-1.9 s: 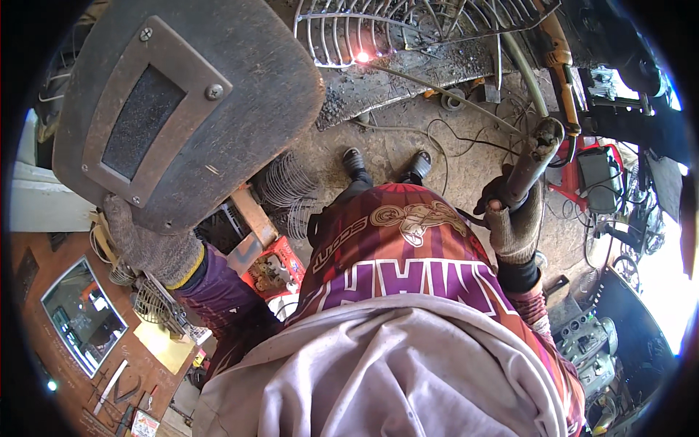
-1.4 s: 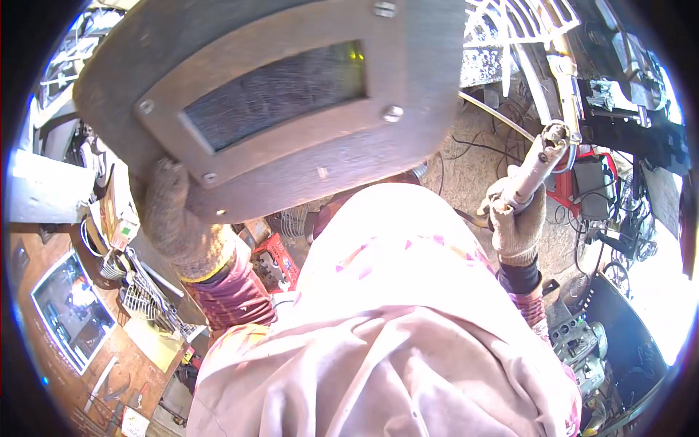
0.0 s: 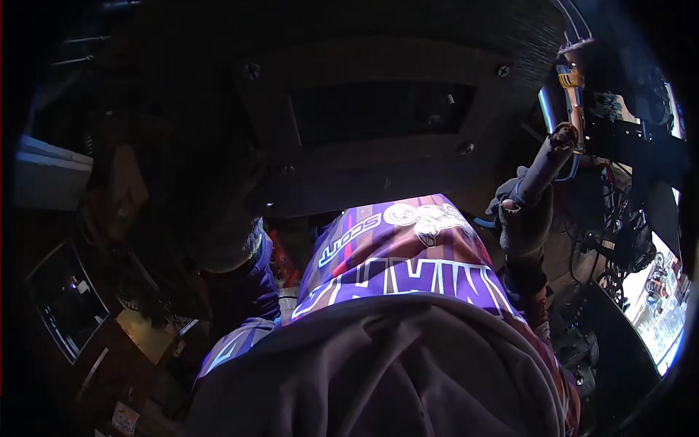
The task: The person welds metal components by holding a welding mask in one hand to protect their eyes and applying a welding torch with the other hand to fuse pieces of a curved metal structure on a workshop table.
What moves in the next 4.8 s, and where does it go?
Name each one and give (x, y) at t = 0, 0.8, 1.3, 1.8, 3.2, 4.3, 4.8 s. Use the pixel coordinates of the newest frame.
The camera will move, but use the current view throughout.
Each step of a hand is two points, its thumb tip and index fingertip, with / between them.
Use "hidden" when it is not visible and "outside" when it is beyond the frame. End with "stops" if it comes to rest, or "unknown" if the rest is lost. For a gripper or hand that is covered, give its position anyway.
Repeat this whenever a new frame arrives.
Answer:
handheld welding mask: (371, 93) (367, 92) (202, 80) (138, 85) (441, 205) (517, 206) (520, 205)
welding electrode holder: (545, 166) (541, 161) (560, 174) (548, 170) (569, 225) (592, 254) (590, 253)
curved metal wire basket: (474, 26) (474, 26) (474, 26) (474, 26) (474, 26) (435, 10) outside
left hand: (227, 161)/(208, 127) (233, 171)/(210, 123) (117, 193)/(124, 153) (77, 203)/(82, 166) (389, 222)/(397, 195) outside outside
right hand: (506, 201)/(521, 167) (502, 199)/(516, 176) (524, 203)/(532, 177) (515, 201)/(522, 173) (541, 242)/(545, 204) (581, 240)/(575, 230) (580, 238)/(574, 233)

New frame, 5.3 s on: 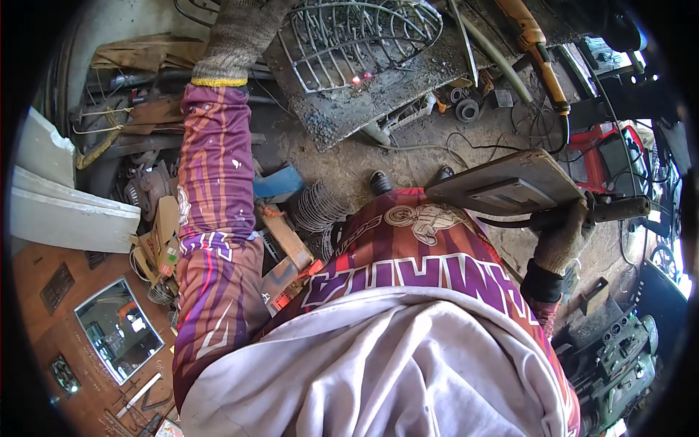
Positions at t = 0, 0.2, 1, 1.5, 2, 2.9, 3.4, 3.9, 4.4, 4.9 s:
handheld welding mask: (507, 185) (504, 184) (497, 184) (502, 177) (497, 172) (493, 177) (498, 178) (493, 177) (433, 178) (231, 189)
welding electrode holder: (606, 212) (606, 212) (602, 214) (606, 209) (602, 199) (599, 205) (602, 212) (602, 215) (587, 229) (544, 212)
curved metal wire basket: (355, 39) (354, 39) (365, 39) (349, 38) (365, 54) (356, 41) (363, 45) (357, 48) stops
left hand: outside outside outside outside outside outside outside (299, 25)/(286, 2) (376, 194)/(389, 170) (198, 216)/(207, 203)
right hand: (583, 199)/(581, 193) (580, 202)/(576, 198) (574, 200)/(573, 194) (578, 197)/(582, 186) (574, 186)/(577, 178) (572, 193)/(574, 185) (575, 199)/(576, 190) (574, 199)/(575, 191) (559, 222)/(562, 211) (498, 226)/(513, 205)

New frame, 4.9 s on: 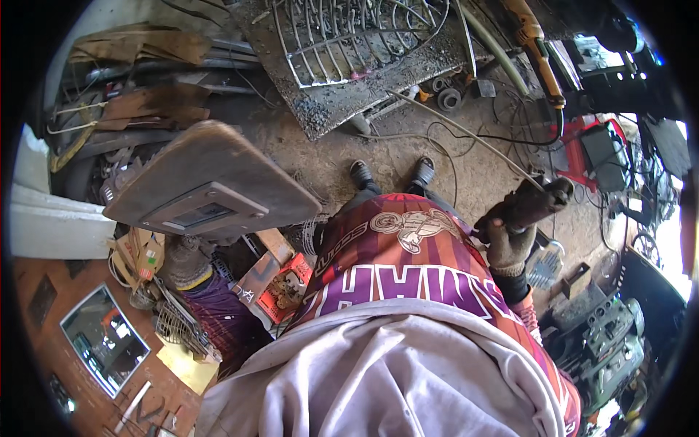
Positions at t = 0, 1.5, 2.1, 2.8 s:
handheld welding mask: (210, 186) (283, 129) (333, 107) (185, 134)
welding electrode holder: (537, 203) (496, 140) (506, 140) (509, 143)
left hand: (176, 216)/(185, 202) (223, 206)/(215, 183) (267, 190)/(258, 160) (161, 219)/(166, 188)
right hand: (491, 217)/(505, 196) (465, 171)/(478, 149) (467, 171)/(480, 152) (473, 172)/(485, 152)

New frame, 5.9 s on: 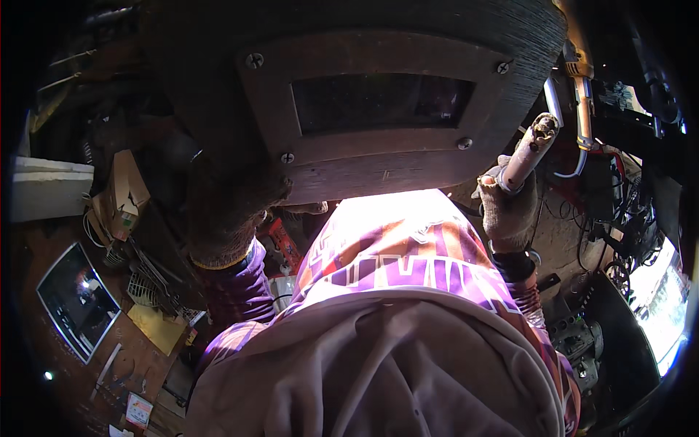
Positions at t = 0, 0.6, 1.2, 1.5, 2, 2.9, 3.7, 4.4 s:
handheld welding mask: (371, 87) (171, 91) (174, 94) (191, 90) (322, 82) (345, 86) (339, 82) (181, 87)
welding electrode holder: (528, 154) (547, 158) (528, 153) (520, 147) (519, 143) (518, 138) (516, 137) (529, 141)
left hand: (272, 180)/(270, 152) (131, 212)/(131, 176) (131, 202)/(133, 160) (139, 194)/(141, 152) (226, 185)/(220, 157) (251, 185)/(249, 157) (228, 185)/(223, 145) (132, 202)/(128, 176)
right hand: (481, 179)/(502, 161) (494, 177)/(511, 158) (484, 176)/(500, 157) (478, 174)/(494, 153) (470, 172)/(490, 153) (469, 168)/(491, 148) (467, 168)/(491, 149) (480, 165)/(495, 146)

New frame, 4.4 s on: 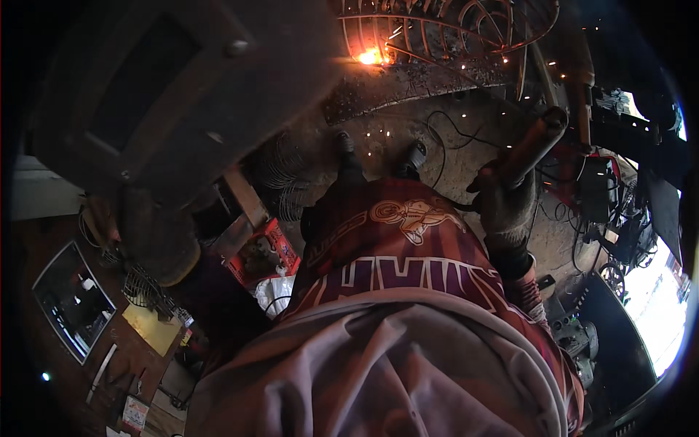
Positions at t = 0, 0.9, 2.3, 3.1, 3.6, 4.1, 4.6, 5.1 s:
handheld welding mask: (186, 82) (196, 86) (349, 81) (348, 79) (347, 80) (148, 117) (417, 138) (536, 200)
welding electrode holder: (533, 147) (508, 135) (514, 131) (513, 132) (512, 133) (551, 173) (581, 211) (579, 231)
left hand: (132, 200)/(127, 173) (144, 196)/(146, 153) (235, 190)/(229, 161) (223, 186)/(226, 156) (240, 190)/(230, 166) (147, 210)/(123, 202) (334, 211)/(343, 181) (498, 229)/(508, 202)
right hand: (486, 170)/(500, 151) (467, 167)/(484, 145) (464, 162)/(488, 142) (471, 161)/(490, 140) (466, 164)/(488, 146) (508, 185)/(521, 164) (562, 217)/(555, 190) (580, 233)/(573, 207)

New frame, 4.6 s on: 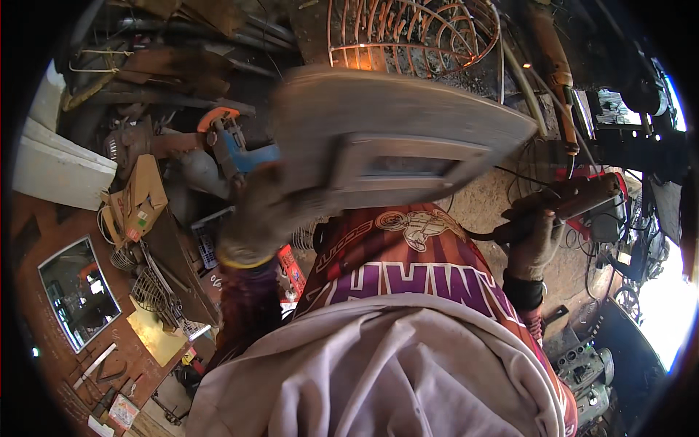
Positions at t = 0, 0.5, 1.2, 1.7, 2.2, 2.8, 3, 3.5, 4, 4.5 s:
handheld welding mask: (393, 137) (522, 198) (524, 219) (520, 230) (523, 223) (520, 225) stops
welding electrode holder: (570, 204) (575, 231) (576, 252) (572, 260) (576, 256) (573, 260) stops
curved metal wire basket: (410, 35) (410, 35) (403, 32) (405, 31) (408, 35) (394, 48) (384, 50) (383, 51) (400, 53) (400, 50)
left hand: (324, 198)/(333, 173) (477, 218)/(487, 194) outside outside outside outside outside outside outside outside
right hand: (551, 211)/(544, 190) (575, 232)/(567, 209) (578, 249)/(571, 230) (573, 260)/(569, 238) (574, 253)/(570, 236) (570, 257)/(565, 237) stops

